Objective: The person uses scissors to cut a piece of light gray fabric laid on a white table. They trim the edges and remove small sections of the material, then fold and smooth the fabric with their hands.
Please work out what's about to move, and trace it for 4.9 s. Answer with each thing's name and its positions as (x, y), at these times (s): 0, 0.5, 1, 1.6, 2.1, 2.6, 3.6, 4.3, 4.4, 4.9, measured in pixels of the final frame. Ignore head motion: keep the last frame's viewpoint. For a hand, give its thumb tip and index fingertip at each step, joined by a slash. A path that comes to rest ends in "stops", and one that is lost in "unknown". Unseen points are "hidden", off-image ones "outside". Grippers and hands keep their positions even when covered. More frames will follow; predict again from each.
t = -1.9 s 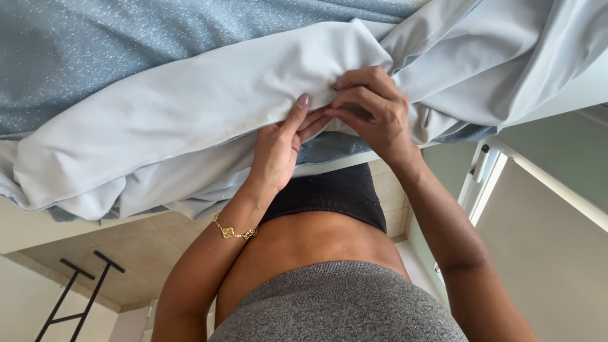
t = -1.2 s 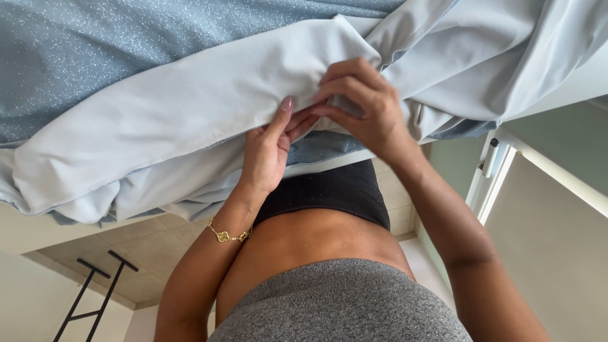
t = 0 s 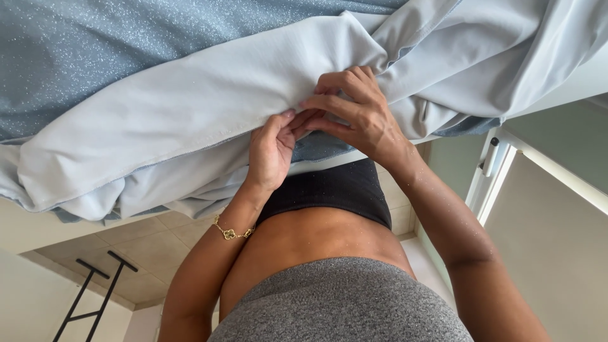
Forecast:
light gray and glittery blue fabric garment: (257, 84) (258, 84) (257, 84) (262, 84) (259, 84) (257, 85) (269, 81) (271, 78) (272, 77) (278, 76)
left hand: (289, 112)/(309, 108) (287, 112)/(308, 105) (288, 113)/(310, 109) (289, 113)/(293, 126) (288, 114)/(294, 124) (284, 114)/(295, 122) (303, 99)/(320, 91) (297, 98)/(321, 96) (297, 98)/(322, 100) (297, 93)/(335, 91)
right hand: (304, 120)/(308, 107) (309, 117)/(317, 111) (308, 115)/(319, 108) (317, 96)/(315, 93) (324, 89)/(324, 86) (301, 104)/(299, 98) (334, 87)/(336, 83) (344, 88)/(347, 78) (345, 88)/(352, 80) (382, 66)/(382, 62)

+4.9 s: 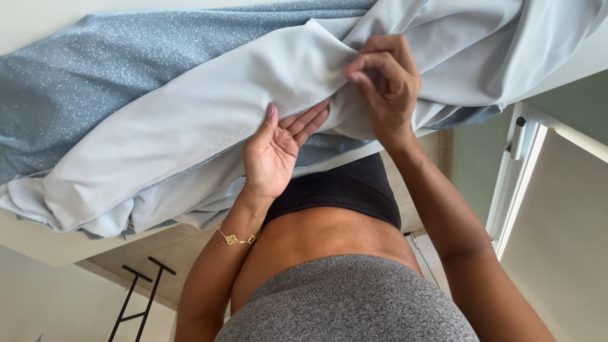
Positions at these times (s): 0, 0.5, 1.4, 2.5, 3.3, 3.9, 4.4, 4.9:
light gray and glittery blue fabric garment: (249, 93) (253, 92) (258, 90) (278, 86) (289, 78) (294, 77) stops
left hand: (272, 106)/(310, 99) (277, 106)/(301, 95) (315, 92)/(335, 82) (324, 87)/(335, 77) (349, 73)/(357, 63) (346, 74)/(359, 78) (342, 73)/(358, 85) (341, 73)/(367, 70)
right hand: (347, 72)/(350, 67) (309, 102)/(314, 88) (329, 86)/(332, 78) (370, 48)/(371, 49) (380, 42)/(382, 37) (375, 62)/(373, 51) (382, 50)/(383, 46) (409, 31)/(414, 25)

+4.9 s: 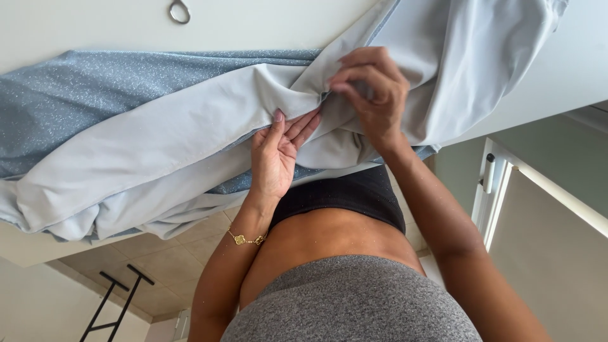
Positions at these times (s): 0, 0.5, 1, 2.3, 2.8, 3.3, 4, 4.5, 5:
light gray and glittery blue fabric garment: (237, 112) (237, 114) (235, 121) (276, 126) (269, 139) (278, 112) (273, 106) (272, 97) (280, 94)
left hand: (280, 113)/(305, 111) (274, 122)/(295, 104) (254, 138)/(280, 126) (88, 155)/(112, 144) outside (41, 148)/(56, 143) (58, 160)/(85, 171) (280, 111)/(276, 109) (279, 106)/(274, 107)
right hand: (328, 86)/(334, 81) (430, 58)/(381, 92) (392, 68)/(369, 81) outside outside outside/(586, 43) outside (305, 107)/(306, 100) (296, 103)/(300, 101)

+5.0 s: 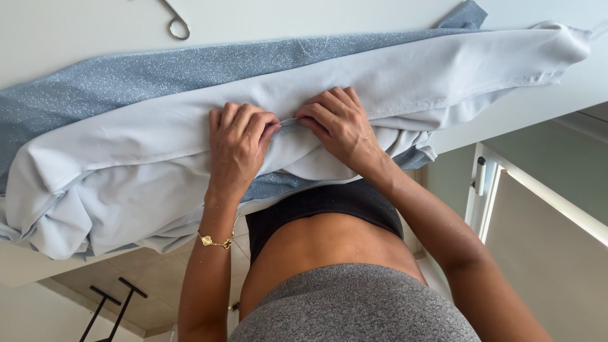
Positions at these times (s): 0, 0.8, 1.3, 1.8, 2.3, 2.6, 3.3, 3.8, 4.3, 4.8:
light gray and glittery blue fabric garment: (280, 109) (212, 131) (145, 160) (54, 174) (14, 241) (101, 176) (102, 182) (91, 190) (112, 175) (84, 188)
left hand: (280, 120)/(275, 122) (118, 144)/(125, 137) (53, 190)/(62, 179) outside outside (3, 260)/outside (93, 205)/(118, 206) (134, 196)/(137, 195) (123, 192)/(122, 189) (115, 190)/(123, 191)
right hand: (296, 118)/(300, 115) (316, 133)/(322, 120) (187, 163)/(169, 161) (244, 150)/(225, 154) (283, 193)/(263, 195) (195, 197)/(175, 202) (136, 195)/(135, 197) (80, 237)/(86, 234) (150, 189)/(146, 191) (58, 245)/(66, 241)

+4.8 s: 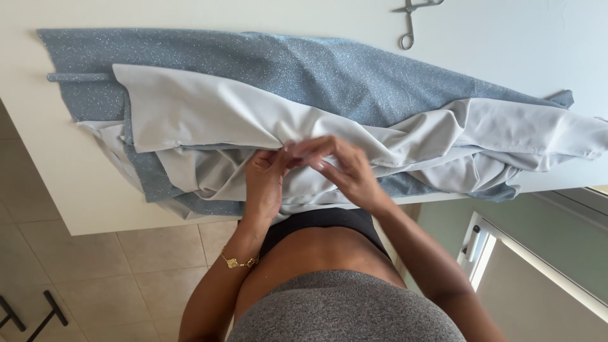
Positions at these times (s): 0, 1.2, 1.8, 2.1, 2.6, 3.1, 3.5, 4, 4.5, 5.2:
left hand: (291, 143)/(292, 147) (310, 147)/(305, 158) (288, 140)/(282, 142) (272, 132)/(273, 138) (267, 137)/(258, 134) (282, 137)/(280, 151) (289, 140)/(286, 142) (229, 133)/(227, 139) (182, 126)/(213, 145) (266, 138)/(274, 140)
right hand: (309, 161)/(302, 162) (331, 143)/(325, 144) (325, 138)/(325, 134) (305, 153)/(306, 150) (283, 133)/(280, 132) (295, 136)/(292, 142) (306, 130)/(297, 138) (296, 134)/(298, 138) (274, 127)/(274, 130) (321, 145)/(312, 153)

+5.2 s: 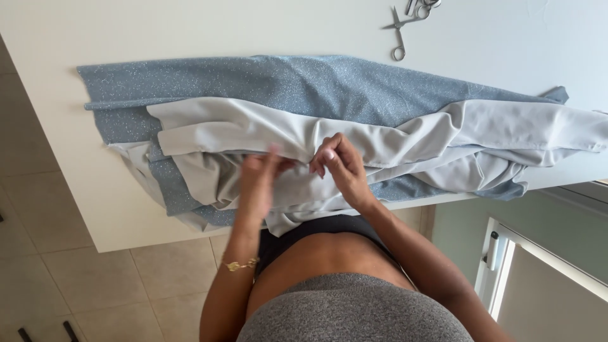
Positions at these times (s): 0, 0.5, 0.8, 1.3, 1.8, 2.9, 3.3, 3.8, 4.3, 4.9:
light gray and glittery blue fabric garment: (313, 136) (316, 137) (312, 136) (325, 140) (334, 145) (307, 149) (309, 142) (292, 137) (285, 132) (279, 137)
left hand: (277, 148)/(284, 150) (274, 142)/(273, 140) (267, 144)/(283, 155) (301, 161)/(306, 165) (292, 167)/(293, 165) (297, 185)/(308, 128) (205, 179)/(188, 184) (264, 120)/(267, 129) (250, 127)/(254, 110) (222, 154)/(226, 142)
right hand: (327, 149)/(320, 157) (445, 165)/(447, 166) (523, 242)/(517, 264) (401, 194)/(396, 191) (325, 224)/(322, 214) (328, 163)/(323, 160) (312, 142)/(312, 128) (303, 106)/(301, 97) (252, 133)/(256, 130) (254, 154)/(252, 151)

